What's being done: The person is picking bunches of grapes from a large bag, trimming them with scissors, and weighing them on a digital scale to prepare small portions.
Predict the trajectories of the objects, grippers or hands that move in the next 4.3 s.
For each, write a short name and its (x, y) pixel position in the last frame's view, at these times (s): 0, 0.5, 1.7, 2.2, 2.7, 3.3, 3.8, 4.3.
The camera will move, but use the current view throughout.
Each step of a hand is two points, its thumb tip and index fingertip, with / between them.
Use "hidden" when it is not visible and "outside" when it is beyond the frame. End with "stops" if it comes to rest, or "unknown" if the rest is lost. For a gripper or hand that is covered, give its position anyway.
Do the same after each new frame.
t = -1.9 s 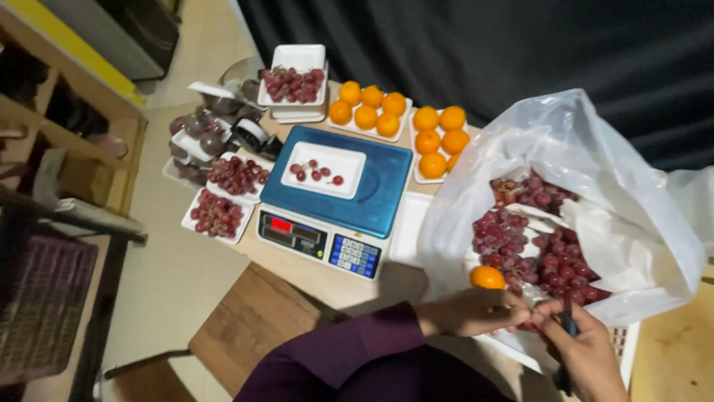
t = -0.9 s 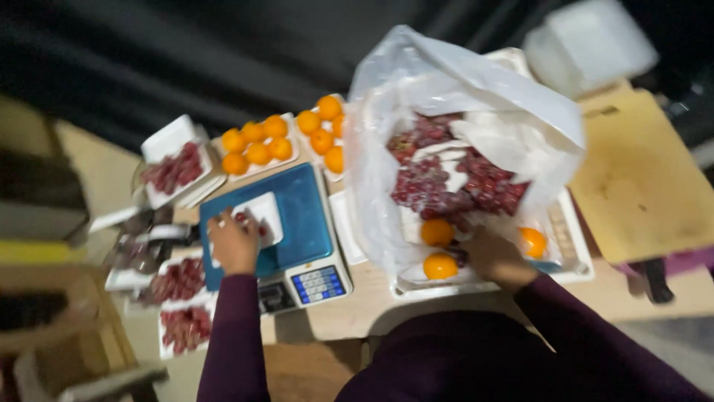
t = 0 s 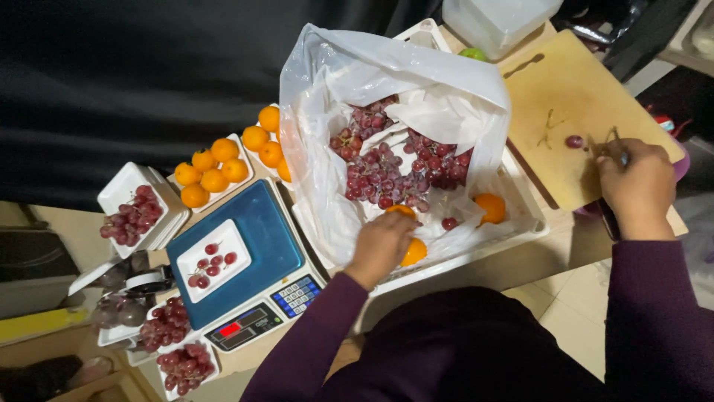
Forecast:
blue-handled scissors: (619, 159) (593, 180) (350, 216) (339, 222) (335, 227) (443, 204) (520, 200) (514, 196)
single red grape: (448, 223) hidden (342, 216) (333, 211) (340, 215) (221, 242) stops
left hand: (411, 233)/(416, 225) (431, 226)/(450, 212) (295, 243)/(307, 237) (290, 268)/(254, 245) (290, 272)/(258, 250) (271, 250)/(264, 231) (318, 216)/(322, 196) (377, 186)/(363, 175)
right hand: (607, 160)/(614, 145) (569, 172)/(566, 165) (315, 234)/(312, 228) (310, 241)/(295, 208) (307, 248)/(293, 220) (419, 192)/(413, 179) (496, 193)/(493, 182) (487, 190)/(479, 189)

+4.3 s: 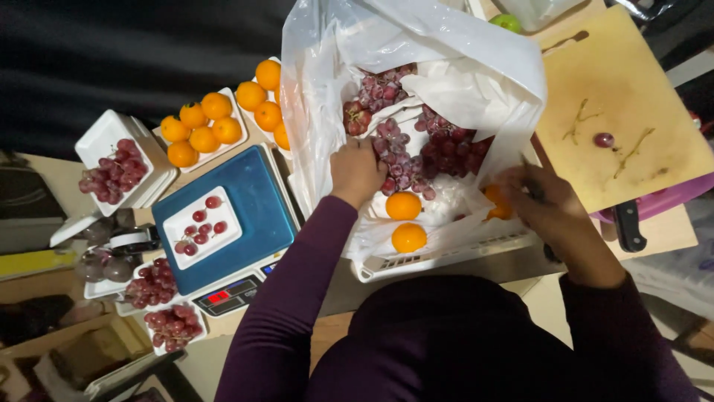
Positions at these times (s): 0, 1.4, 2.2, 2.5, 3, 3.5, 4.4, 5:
blue-handled scissors: (535, 195) (549, 192) (534, 202) (531, 203) (531, 204) (481, 224) (410, 253) (411, 259)
small cluster of red grapes: (389, 145) (386, 148) (375, 172) (375, 178) (361, 193) (361, 251) (353, 264) (352, 257)
large bunch of red grapes: (411, 174) (409, 174) (412, 178) (412, 178) (407, 173) (394, 195) (400, 201) (400, 199)
left hand: (383, 162)/(368, 148) (371, 162)/(374, 158) (367, 176)/(371, 166) (365, 168)/(366, 171) (358, 170)/(375, 175) (365, 224)/(383, 231) (363, 248)/(371, 228) (346, 210)/(367, 229)
right hand: (506, 186)/(497, 182) (519, 192)/(508, 173) (497, 204)/(491, 190) (498, 205)/(488, 192) (499, 207)/(490, 194) (439, 224)/(426, 221) (385, 227)/(385, 244) (380, 236)/(371, 239)

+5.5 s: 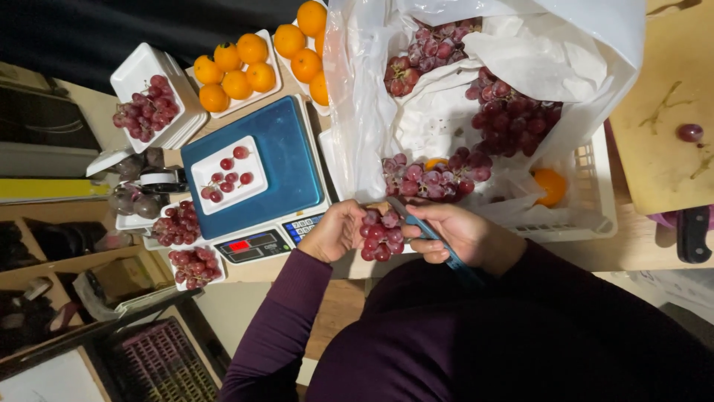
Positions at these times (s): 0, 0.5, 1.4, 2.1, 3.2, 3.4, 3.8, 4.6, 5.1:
blue-handled scissors: (435, 239) (434, 233) (431, 236) (428, 231) (421, 230) (422, 233) (425, 221) (433, 187) (418, 198)
small cluster of red grapes: (382, 233) (378, 238) (381, 234) (377, 234) (376, 237) (396, 255) (388, 220) (386, 203) (387, 211)
left hand: (368, 205)/(365, 225) (389, 215)/(397, 204) (392, 221)/(390, 221) (393, 218)/(395, 216) (388, 222)/(393, 218) (402, 241)/(408, 234) (385, 192)/(394, 186) (388, 209)/(387, 166) (387, 198)/(384, 171)
right hand: (412, 217)/(403, 221) (407, 211)/(393, 209) (403, 210)/(393, 204) (399, 208)/(390, 203) (396, 210)/(386, 204) (393, 204)/(383, 194) (412, 190)/(408, 169) (392, 198)/(396, 176) (399, 209)/(398, 193)

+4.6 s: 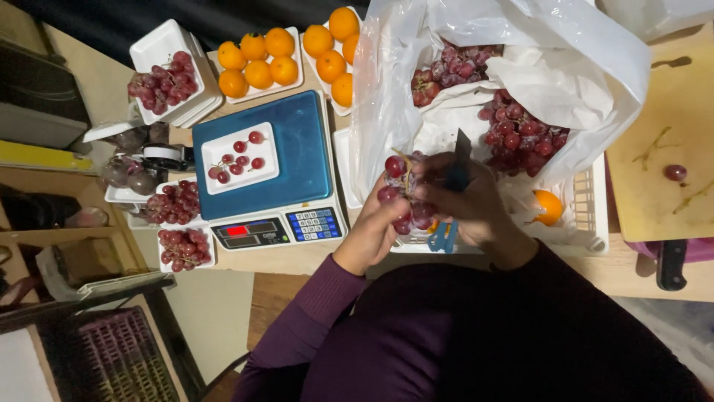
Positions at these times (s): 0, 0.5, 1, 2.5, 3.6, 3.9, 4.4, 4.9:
blue-handled scissors: (454, 185) (438, 194) (438, 221) (708, 224) (472, 209) hidden hidden hidden
small cluster of red grapes: (406, 197) (404, 205) (410, 224) (409, 179) (403, 192) (402, 192) (401, 182) (399, 178)
left hand: (410, 201)/(410, 163) (408, 192)/(405, 168) (427, 216)/(427, 203) (391, 182)/(408, 141) (395, 177)/(399, 164) (387, 170)/(384, 145) (402, 172)/(397, 153) (405, 167)/(398, 160)
right hand: (414, 192)/(420, 171) (419, 202)/(420, 188) (420, 223)/(425, 216) (698, 162)/(702, 158) (443, 186)/(404, 165) (442, 186)/(408, 166) (428, 170)/(400, 157) (426, 172)/(401, 155)

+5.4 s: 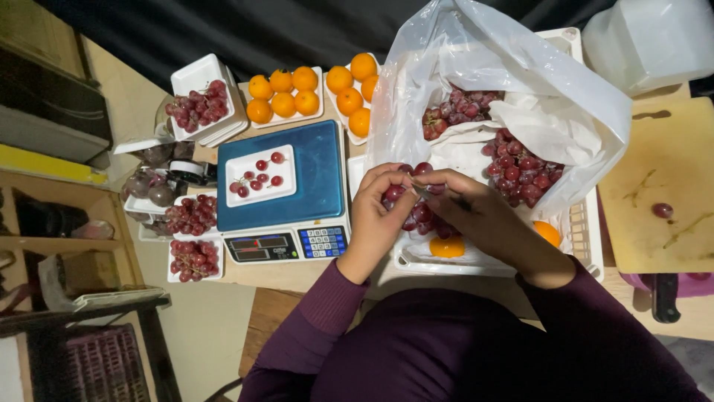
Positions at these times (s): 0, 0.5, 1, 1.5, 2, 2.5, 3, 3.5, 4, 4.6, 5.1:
blue-handled scissors: hidden hidden (439, 199) (441, 199) (547, 209) (657, 220) (451, 213) (457, 191) (449, 200) (449, 198) (516, 184)
small cluster of red grapes: (413, 201) (412, 199) (408, 202) (414, 204) (364, 179) (356, 194) (357, 208) (393, 194) (395, 202) (398, 216) (406, 230)
left hand: (414, 193)/(410, 185) (415, 194)/(410, 189) (407, 195)/(404, 189) (419, 194)/(410, 190) (349, 168)/(378, 153) (350, 170)/(371, 167) (342, 188)/(350, 198) (384, 184)/(394, 174) (388, 186)/(405, 187) (402, 195)/(409, 198) (415, 211)/(419, 212)
right hand: (437, 201)/(417, 183) (429, 200)/(413, 189) (416, 192)/(411, 188) (418, 192)/(416, 189) (685, 192)/(685, 177) (652, 165)/(658, 147) (413, 228)/(404, 206) (416, 207)/(415, 181) (412, 209)/(407, 178) (415, 205)/(401, 179) (426, 223)/(433, 210)

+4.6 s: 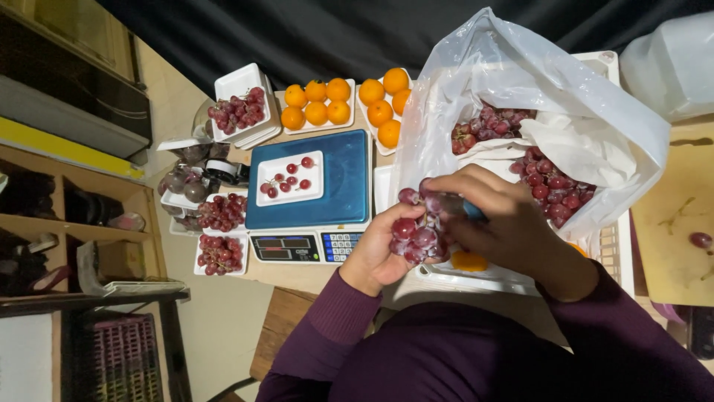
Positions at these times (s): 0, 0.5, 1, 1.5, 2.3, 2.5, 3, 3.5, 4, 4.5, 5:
blue-handled scissors: (473, 209) (541, 201) (657, 229) (596, 229) (679, 227) outside (669, 265) (500, 205) (426, 187) (341, 198) (476, 201)
small cluster of red grapes: (421, 226) (426, 241) (423, 234) (468, 232) (448, 226) (442, 226) (455, 227) (442, 232) (394, 240) (327, 278) (348, 250)
dark blemished grape: hidden hidden (604, 208) (555, 213) hidden hidden hidden hidden hidden hidden hidden
left hand: (425, 205)/(432, 208) (437, 222)/(441, 224) (430, 217)/(429, 229) (470, 200)/(476, 216) (449, 198)/(454, 218) (436, 194)/(458, 210) (432, 183)/(456, 224) (412, 186)/(455, 223) (352, 201)/(403, 233) (297, 254)/(332, 272) (335, 234)/(361, 229)
right hand: (438, 214)/(426, 188) (448, 234)/(456, 221) (619, 226)/(617, 218) (581, 224)/(571, 213) (652, 205)/(655, 210) outside outside (459, 216)/(451, 188) (389, 208)/(378, 184) (321, 210)/(312, 205) (455, 200)/(453, 192)

